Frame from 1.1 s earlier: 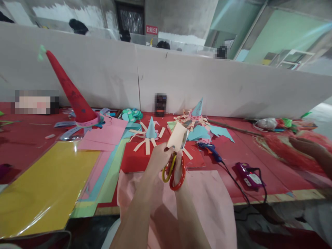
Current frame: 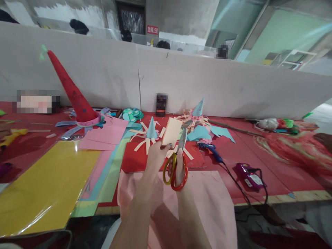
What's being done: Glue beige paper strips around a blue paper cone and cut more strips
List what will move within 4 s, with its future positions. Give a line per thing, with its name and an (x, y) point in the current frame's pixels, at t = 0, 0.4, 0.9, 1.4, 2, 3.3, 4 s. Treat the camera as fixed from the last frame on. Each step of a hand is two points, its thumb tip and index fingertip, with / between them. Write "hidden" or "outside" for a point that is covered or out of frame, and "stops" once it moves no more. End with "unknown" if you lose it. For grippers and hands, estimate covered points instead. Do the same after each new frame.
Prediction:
beige paper sheet: (172, 132) (165, 127) (160, 125) (140, 120) (157, 121) stops
red and yellow handled scissors: hidden hidden (169, 160) (160, 165) (163, 163) stops
left hand: (170, 143)/(171, 146) (160, 137)/(163, 143) (158, 135)/(156, 133) (143, 132)/(143, 133) (155, 134)/(154, 136) (159, 134)/(159, 140) (158, 134)/(159, 139)

